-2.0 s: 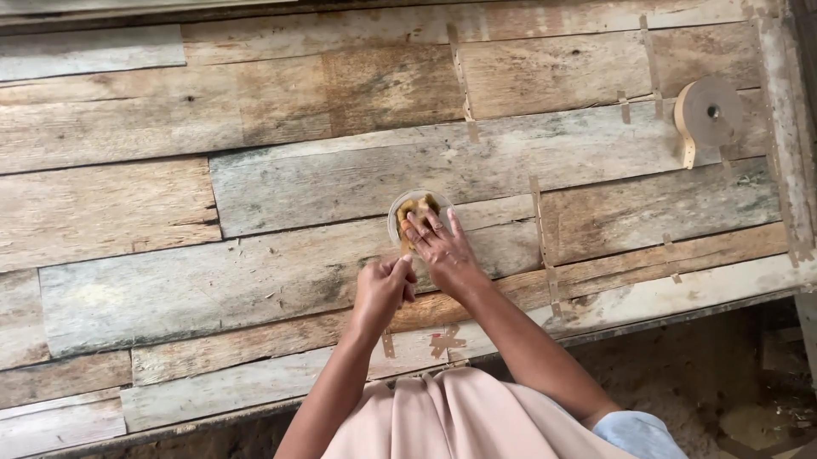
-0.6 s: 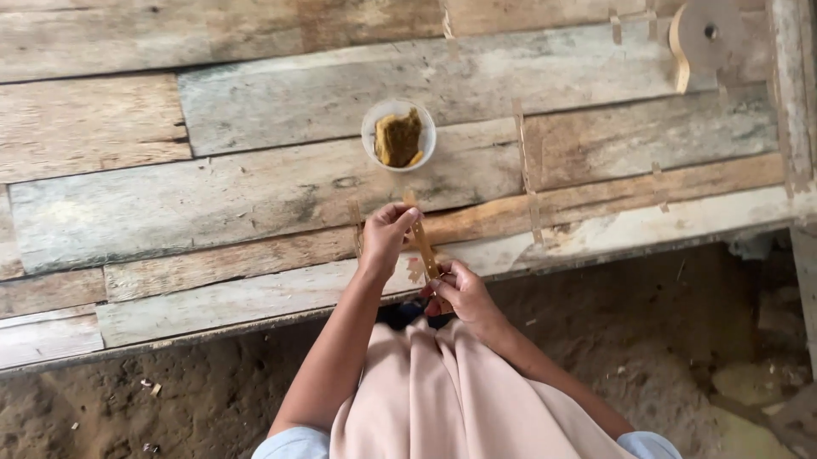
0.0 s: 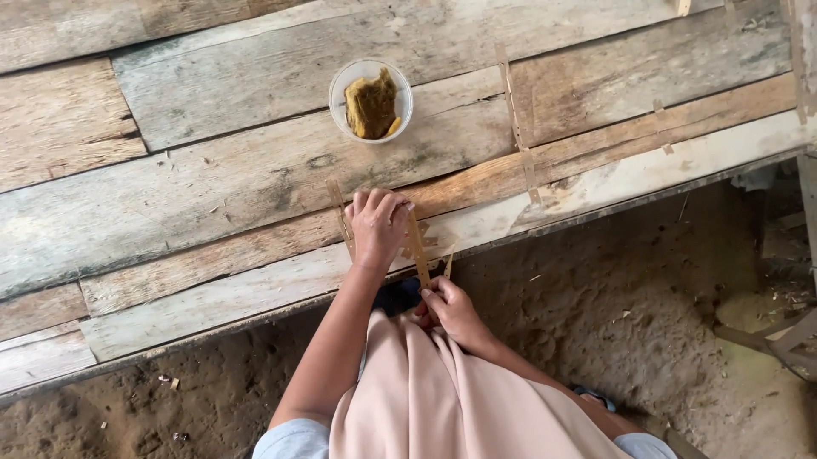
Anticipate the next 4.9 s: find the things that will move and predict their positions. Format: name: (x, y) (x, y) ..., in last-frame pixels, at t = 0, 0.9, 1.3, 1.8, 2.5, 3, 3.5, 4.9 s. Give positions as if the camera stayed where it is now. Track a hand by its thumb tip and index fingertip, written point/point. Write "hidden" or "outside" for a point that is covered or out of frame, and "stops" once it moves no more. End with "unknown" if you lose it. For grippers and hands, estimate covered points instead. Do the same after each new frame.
strip of brown paper tape: (419, 252) (423, 261) (425, 266) (428, 266) (433, 272) (443, 266) (511, 244) (470, 175)
left hand: (410, 208)/(408, 203) (416, 214)/(407, 200) (419, 222)/(423, 210) (426, 225)/(421, 206) (428, 255)/(420, 211) (426, 259)/(418, 213) (427, 259)/(419, 212) (420, 253)/(411, 209)
right hand: (426, 291)/(423, 294) (430, 295)/(427, 301) (432, 293)/(429, 300) (433, 294)/(428, 301) (436, 288)/(431, 296) (444, 283)/(446, 292) (509, 210)/(509, 212) (444, 183)/(464, 148)

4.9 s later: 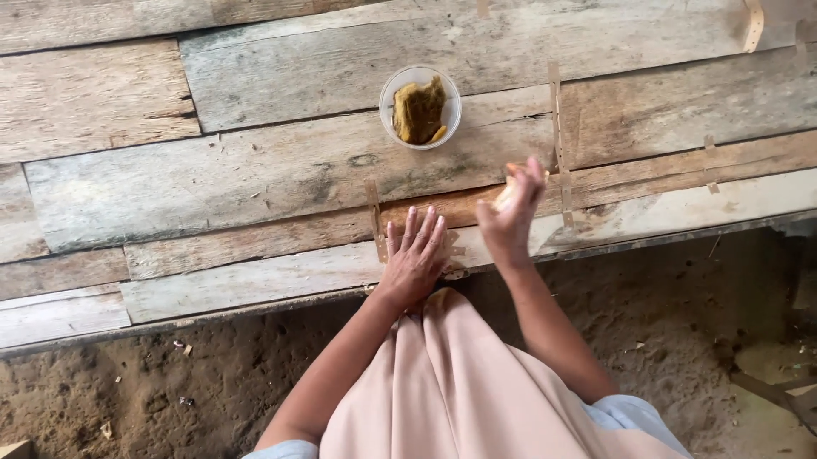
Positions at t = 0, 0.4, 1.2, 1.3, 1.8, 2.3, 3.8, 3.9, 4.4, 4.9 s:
strip of brown paper tape: (507, 194) (536, 199) (510, 208) (501, 233) (516, 219) (530, 179) (432, 158) (470, 169) (594, 208) (580, 221)
left hand: (446, 264)/(444, 220) (375, 144)/(351, 113) (386, 173)/(383, 139) (389, 182)/(394, 148) (519, 232)/(522, 223) (512, 200)/(514, 194) (430, 193)/(410, 144) (467, 204)/(442, 152) (530, 210)/(521, 165) (532, 213)/(538, 187)
right hand: (479, 199)/(504, 167) (518, 206)/(534, 179) (483, 235)/(483, 227) (480, 239)/(477, 230) (527, 195)/(530, 178) (554, 158)/(566, 145) (450, 141)/(430, 150) (480, 141)/(473, 137) (599, 185)/(597, 184) (550, 187)/(549, 187)

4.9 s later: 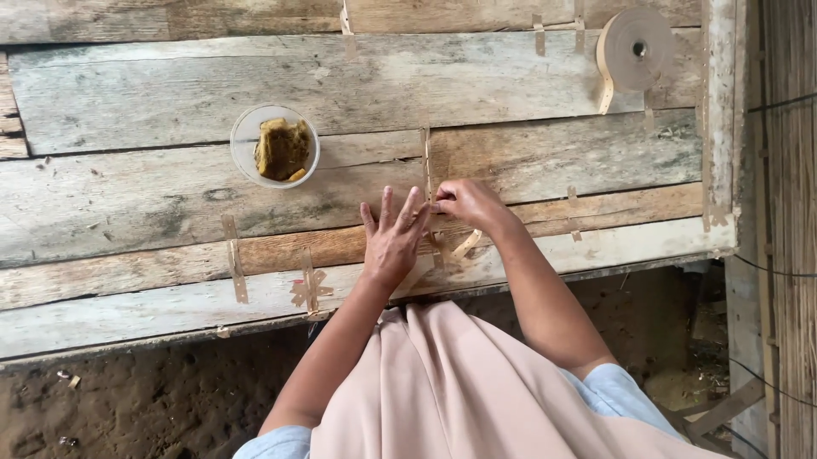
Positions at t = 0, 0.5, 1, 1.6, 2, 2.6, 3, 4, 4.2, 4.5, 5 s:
strip of brown paper tape: (467, 242) (468, 245) (467, 256) (471, 248) (470, 251) (480, 238) (471, 248) (458, 258) (454, 261) (460, 247) (545, 176)
left hand: (423, 233)/(427, 207) (422, 224)/(418, 208) (431, 210)/(409, 209) (432, 210)/(410, 210) (420, 214)/(401, 202) (472, 178)/(469, 145) (465, 182)/(462, 150) (444, 109)/(431, 74) (443, 112)/(432, 77) (446, 121)/(443, 80) (531, 190)/(532, 174)
right hand: (439, 208)/(440, 207) (436, 207)/(448, 207) (441, 212)/(445, 213) (456, 192)/(465, 195) (443, 212)/(461, 194) (470, 204)/(475, 190) (453, 223)/(457, 203) (446, 225)/(451, 206) (441, 228)/(447, 210) (457, 205)/(459, 195) (562, 141)/(566, 136)

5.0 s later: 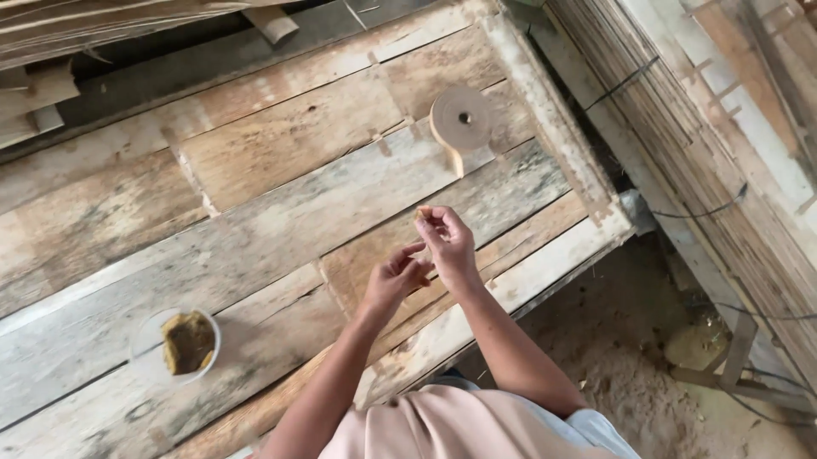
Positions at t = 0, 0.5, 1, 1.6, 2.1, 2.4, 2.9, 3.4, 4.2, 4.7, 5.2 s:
roll of brown paper tape: (462, 119) (454, 134) (447, 154) (364, 255) (310, 412) outside outside outside stops
strip of brown paper tape: (424, 249) (436, 231) (407, 202) (319, 256) outside outside outside outside (97, 396) (131, 373) outside
left hand: (422, 262)/(419, 244) (434, 224)/(443, 220) (398, 203)/(421, 199) (344, 273)/(355, 276) (276, 427)/(290, 424) outside outside outside (105, 457)/(107, 441) (105, 445)/(96, 435) outside
right hand: (414, 222)/(417, 214) (432, 174)/(445, 149) (423, 196)/(433, 166) (370, 307)/(356, 270) (302, 366)/(300, 347) (235, 446)/(236, 424) outside outside (80, 361)/(119, 342) (183, 438)/(111, 424) (188, 426)/(118, 405)

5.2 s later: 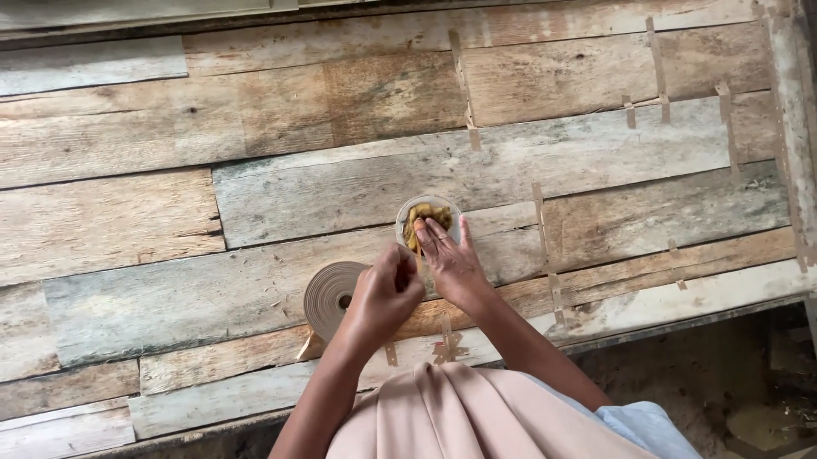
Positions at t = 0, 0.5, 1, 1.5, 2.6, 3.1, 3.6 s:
strip of brown paper tape: (417, 251) (434, 273) (421, 215) (453, 234) (251, 334) (197, 306) (198, 230)
left hand: (415, 286)/(415, 276) (419, 285)/(428, 269) (429, 271)/(437, 220) (427, 273)/(438, 214) (257, 347)/(258, 343) (175, 281)/(180, 272) (176, 174)/(175, 168)
right hand: (443, 267)/(416, 224) (447, 268)/(439, 268) (444, 233)/(442, 242) (462, 241)/(460, 249) (313, 344)/(309, 316) (189, 288)/(194, 289) (202, 241)/(210, 241)

